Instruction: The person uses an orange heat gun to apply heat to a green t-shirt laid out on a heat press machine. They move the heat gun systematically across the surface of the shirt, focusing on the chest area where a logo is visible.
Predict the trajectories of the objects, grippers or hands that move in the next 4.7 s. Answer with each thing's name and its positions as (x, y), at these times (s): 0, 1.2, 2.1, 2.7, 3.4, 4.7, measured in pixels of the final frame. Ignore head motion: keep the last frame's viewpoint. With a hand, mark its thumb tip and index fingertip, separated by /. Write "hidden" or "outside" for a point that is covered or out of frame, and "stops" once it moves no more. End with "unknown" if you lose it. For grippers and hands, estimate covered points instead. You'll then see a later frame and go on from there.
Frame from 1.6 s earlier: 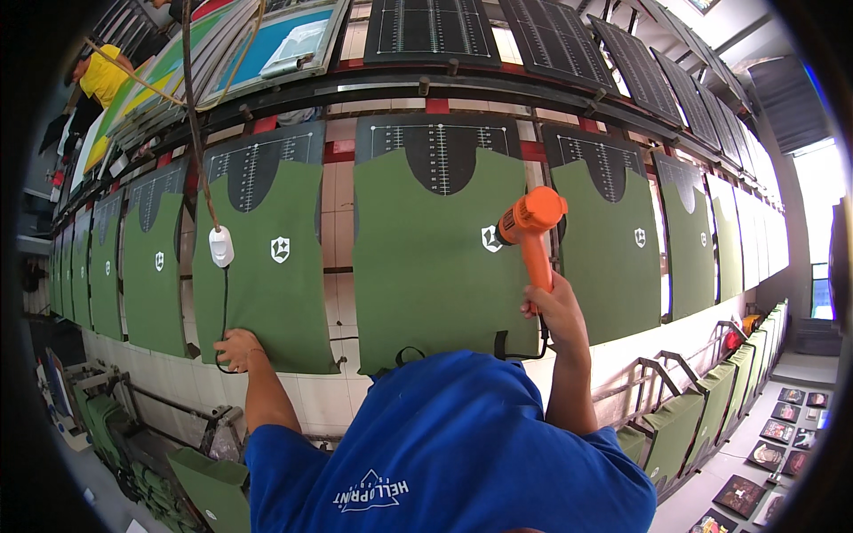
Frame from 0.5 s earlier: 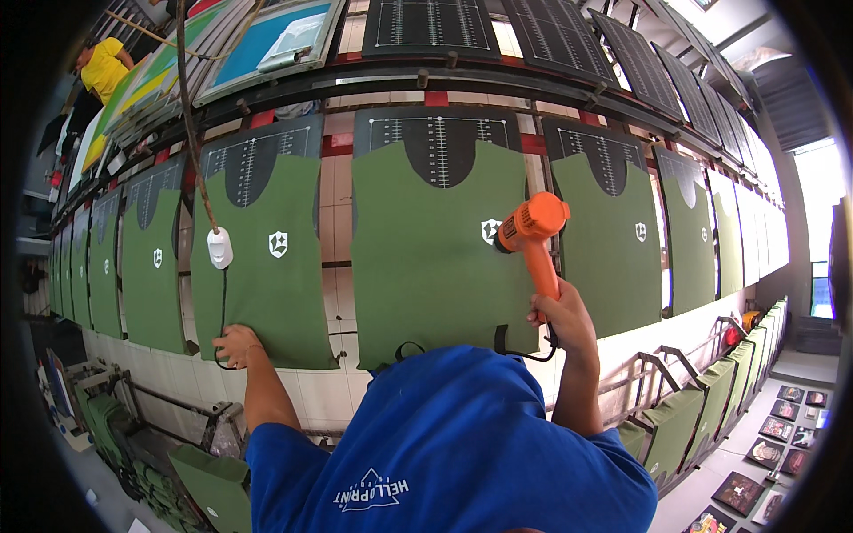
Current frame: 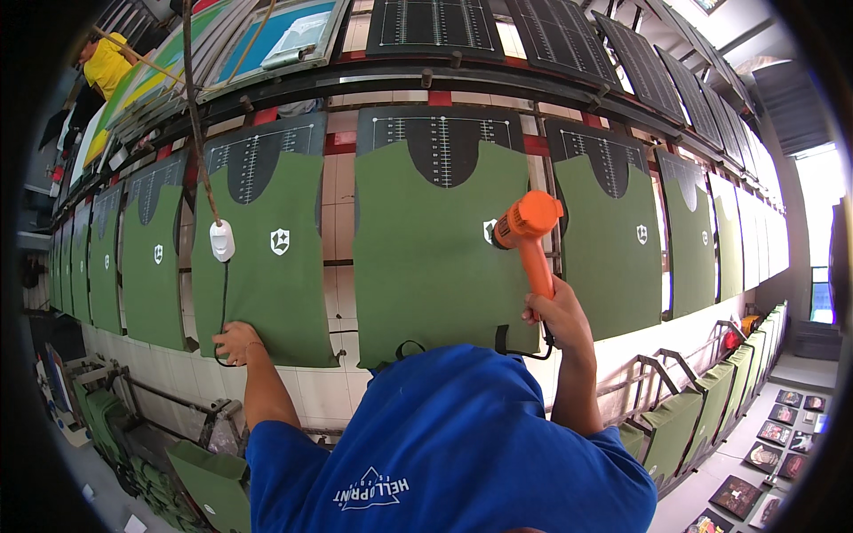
orange heat gun: (529, 233) (520, 215) (536, 218) (264, 284) (244, 221) (247, 221)
power cord with white socket: (223, 241) (220, 242) (225, 231) (102, 292) (99, 298) (129, 235)
left hand: (224, 329)/(214, 341) (224, 327)/(214, 339) (223, 324)/(213, 333) (132, 360)/(135, 364) (119, 340)/(123, 344) (128, 300)/(126, 299)
right hand: (530, 296)/(528, 281) (523, 279)/(520, 266) (520, 280)/(520, 271) (276, 342)/(284, 335) (242, 274)/(254, 267) (242, 278)/(252, 274)

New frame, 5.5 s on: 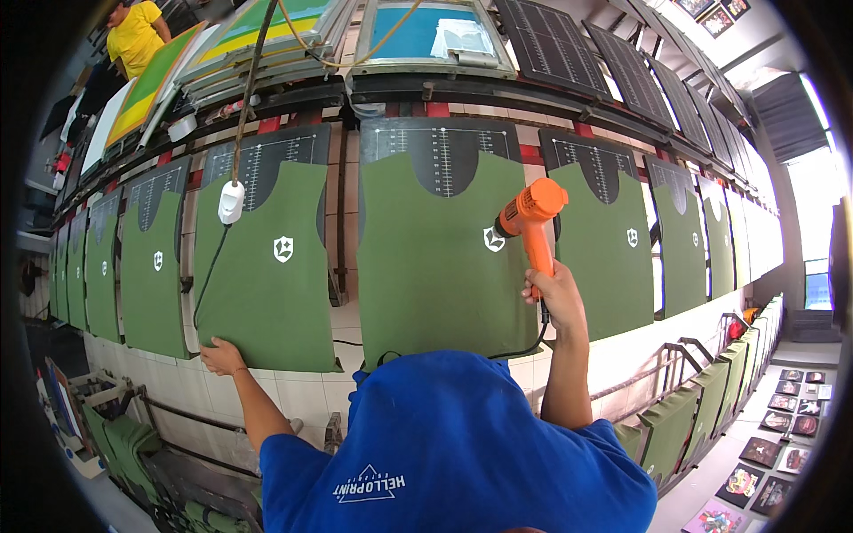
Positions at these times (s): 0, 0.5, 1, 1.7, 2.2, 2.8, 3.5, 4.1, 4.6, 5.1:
orange heat gun: (532, 220) (534, 224) (534, 229) (537, 234) (534, 240) (530, 236) (518, 232) (518, 225) (517, 217) (532, 218)
left hand: (213, 338)/(199, 346) (211, 346)/(206, 361) (211, 346)/(205, 361) (212, 346)/(206, 361) (212, 346)/(210, 363) (213, 347)/(218, 362) stops
right hand: (528, 271)/(528, 267) (530, 278)/(531, 272) (529, 284)/(530, 279) (533, 288)/(533, 283) (532, 297)/(530, 289) (526, 294)/(524, 282) (519, 290)/(517, 276) (519, 282)/(517, 272) (517, 273)/(516, 270) (526, 271)/(526, 267)

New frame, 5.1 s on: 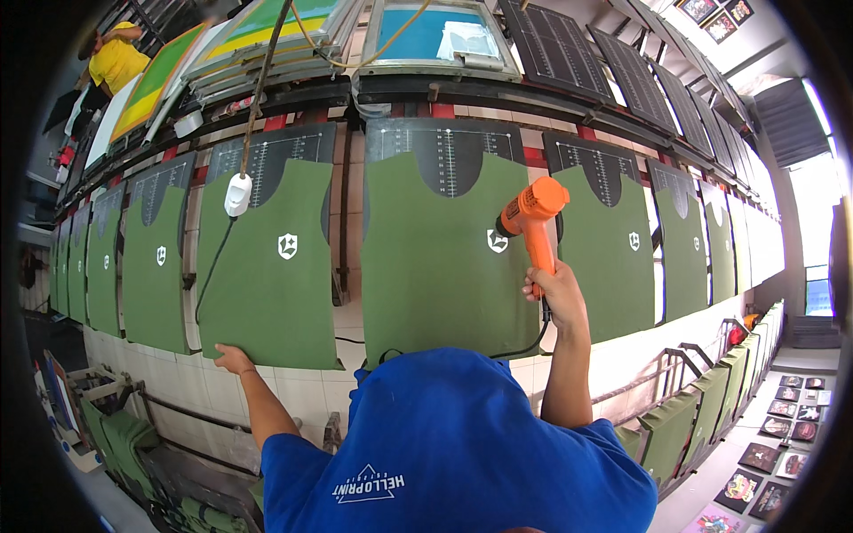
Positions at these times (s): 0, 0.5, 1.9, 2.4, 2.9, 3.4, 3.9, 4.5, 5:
orange heat gun: (534, 219) (535, 222) (378, 275) (222, 322) (234, 273) (260, 256) (256, 245) (270, 245) (265, 236)
power cord with white socket: (239, 196) (237, 196) (250, 241) (103, 242) (95, 279) (121, 253) (144, 245) stops
left hand: (215, 342)/(220, 357) (192, 306)/(179, 311) (193, 331)/(192, 337) (105, 354)/(111, 361) (122, 344)/(128, 349) (135, 329)/(135, 331) (146, 320)/(137, 327) stops
right hand: (528, 270)/(529, 267) (529, 273)/(528, 267) (389, 338)/(388, 319) (244, 373)/(250, 361) (244, 332)/(252, 317) (256, 310)/(264, 298) (246, 301)/(258, 291) (256, 299)/(269, 286) (251, 292)/(264, 276)

